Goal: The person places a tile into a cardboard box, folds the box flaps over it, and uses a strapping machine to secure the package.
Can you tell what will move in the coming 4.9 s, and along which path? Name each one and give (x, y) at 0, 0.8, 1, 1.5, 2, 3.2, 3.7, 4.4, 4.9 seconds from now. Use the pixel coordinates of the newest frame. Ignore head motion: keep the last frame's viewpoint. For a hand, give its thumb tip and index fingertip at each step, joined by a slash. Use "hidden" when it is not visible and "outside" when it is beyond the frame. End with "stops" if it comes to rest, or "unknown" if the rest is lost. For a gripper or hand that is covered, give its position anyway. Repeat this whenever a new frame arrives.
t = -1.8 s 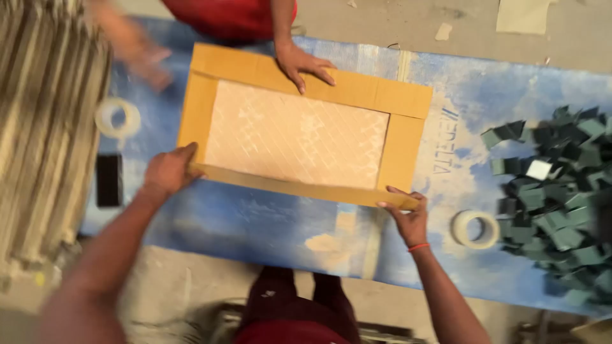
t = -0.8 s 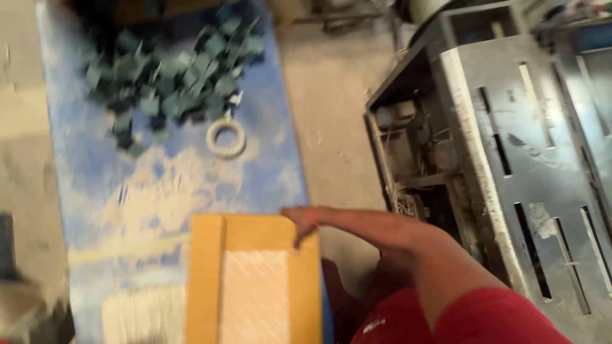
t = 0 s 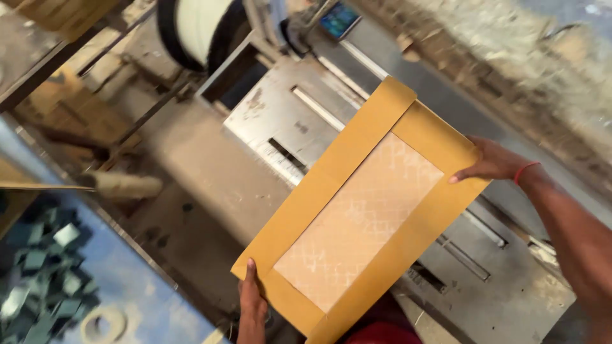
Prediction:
yellow cardboard tile box: (359, 218) (371, 207) (372, 204) (376, 213) (373, 226) (369, 212) (398, 180) (418, 154) (416, 145)
left hand: (248, 263)/(255, 261) (290, 229)/(285, 196) (292, 224)/(288, 193) (294, 221)/(296, 192) (304, 217)/(305, 181) (269, 287)/(277, 228) (312, 228)/(324, 170) (336, 202)/(346, 152) (348, 200)/(339, 146)
right hand: (452, 182)/(459, 139) (391, 234)/(435, 224) (353, 280)/(374, 268) (355, 279)/(352, 273) (358, 272)/(407, 265) (319, 326)/(355, 286) (362, 268)/(396, 230) (368, 233)/(412, 206) (362, 222)/(411, 198)

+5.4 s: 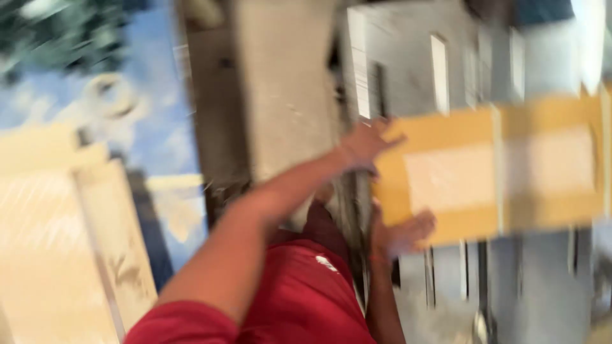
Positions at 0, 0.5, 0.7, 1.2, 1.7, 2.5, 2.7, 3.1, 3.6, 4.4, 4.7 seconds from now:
yellow cardboard tile box: (497, 170) (390, 164) (350, 162) hidden hidden hidden hidden hidden hidden hidden hidden
yellow cardboard tile box: (62, 244) (62, 244) (62, 244) (62, 244) (62, 244) (62, 244) (62, 244) (62, 244) (62, 244) (66, 266) (66, 266)
green plastic corner protector: hidden hidden hidden (102, 53) (125, 180) (151, 342) (143, 340) (147, 339) (167, 320) (156, 332) (153, 340)
green plastic corner protector: hidden hidden hidden (145, 47) (135, 147) (68, 149) (75, 148) (70, 150) (85, 143) (75, 145) (82, 146)
left hand: (373, 180)/(405, 135) (240, 205)/(232, 182) (171, 182)/(165, 171) (116, 62)/(111, 59) (114, 173)/(127, 163) (145, 343)/outside (136, 342)/outside (138, 341)/(147, 341) (172, 322)/(176, 322) (156, 331)/(161, 338) (155, 336)/(160, 340)

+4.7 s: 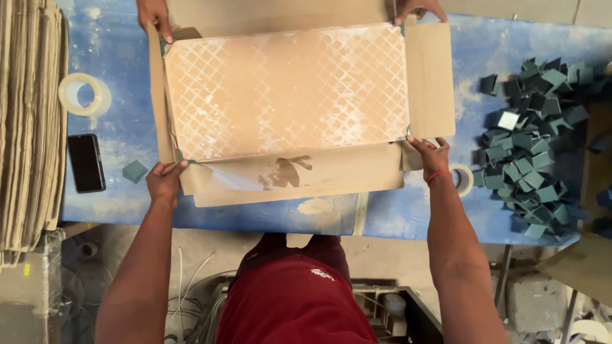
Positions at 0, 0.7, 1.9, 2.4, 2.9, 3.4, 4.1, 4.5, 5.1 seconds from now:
yellow cardboard tile box: (292, 97) (293, 98) (304, 82) (305, 95) (325, 171) outside outside outside outside
left hand: (188, 163)/(181, 162) (215, 146)/(177, 150) (224, 151)/(198, 111) (180, 80)/(187, 81) (301, 37)/(294, 48) unknown
right hand: (411, 139)/(432, 139) (408, 156)/(405, 136) (392, 135)/(404, 125) (392, 131)/(408, 104) (364, 220)/(386, 202) outside outside outside outside

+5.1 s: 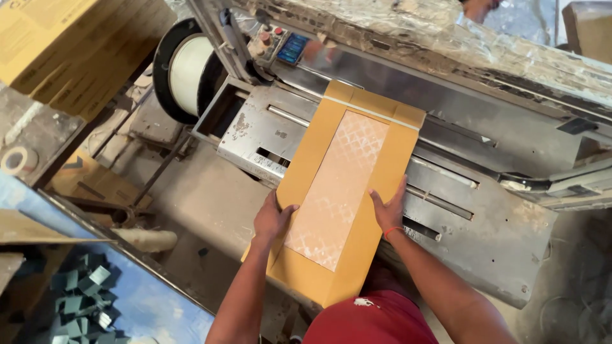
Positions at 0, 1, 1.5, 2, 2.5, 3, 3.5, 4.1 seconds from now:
yellow cardboard tile box: (337, 191) (354, 150) (357, 124) (318, 157) hidden hidden hidden hidden
green plastic corner protector: hidden hidden hidden hidden hidden (118, 333) outside outside
green plastic corner protector: hidden hidden hidden hidden (125, 305) (109, 333) outside outside
left hand: (297, 206)/(275, 189) (287, 205)/(277, 206) (311, 171)/(287, 187) (241, 311)/(243, 311) outside outside outside outside
right hand: (368, 191)/(406, 175) (380, 178)/(411, 164) unknown

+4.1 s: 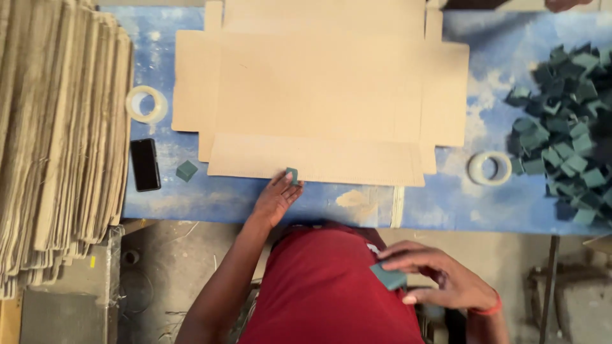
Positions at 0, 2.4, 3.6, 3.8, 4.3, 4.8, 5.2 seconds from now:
green plastic corner protector: (291, 176) (282, 181) (268, 182) (267, 182) (266, 179) (265, 176) (260, 174)
green plastic corner protector: (388, 275) (420, 184) (420, 187) (419, 188) (420, 187) (420, 183) (416, 183)
left hand: (289, 177)/(287, 170) (280, 177)/(279, 176) (266, 178)/(267, 178) (265, 178)/(264, 179) (263, 176)/(262, 177) stops
right hand: (403, 304)/(382, 269) (426, 178)/(416, 176) (423, 189)/(417, 191) (422, 191)/(416, 192) (425, 190)/(418, 190) (424, 187)/(418, 187) (423, 186)/(417, 184)

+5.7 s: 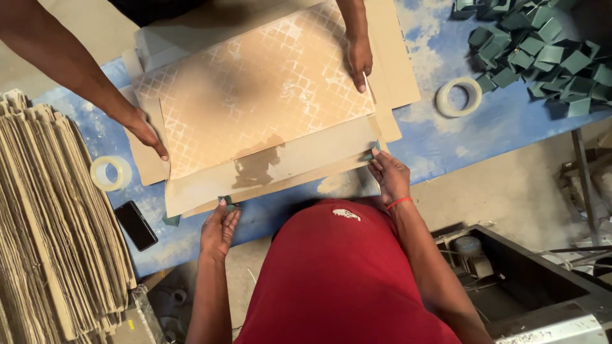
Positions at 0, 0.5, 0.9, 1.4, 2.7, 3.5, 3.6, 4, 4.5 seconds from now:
yellow cardboard tile box: (273, 105) (273, 105) (273, 105) (273, 105) (273, 105) (278, 95) (280, 94) (275, 97) (256, 91)
green plastic corner protector: (228, 204) (226, 196) (218, 199) (195, 180) (187, 177) (201, 169) (200, 166) (197, 167) (182, 163)
green plastic corner protector: (371, 151) (364, 147) (366, 127) (370, 86) (391, 108) (403, 105) (404, 108) (406, 110) (389, 107)
stained brown paper liner: (273, 164) (273, 164) (273, 164) (266, 138) (265, 133) (258, 134) stops
left hand: (223, 202)/(227, 203) (220, 197)/(222, 195) (209, 204)/(214, 197) (190, 181)/(190, 184) (185, 178)/(183, 176) (195, 170)/(186, 185) (193, 169)/(182, 185) (190, 169)/(174, 177) (180, 165)/(169, 164)
right hand: (376, 152)/(375, 150) (363, 155)/(371, 141) (373, 126)/(369, 126) (374, 82)/(366, 92) (393, 107)/(393, 106) (406, 103)/(414, 105) (407, 105)/(414, 112) (409, 108)/(420, 110) (390, 106)/(402, 104)

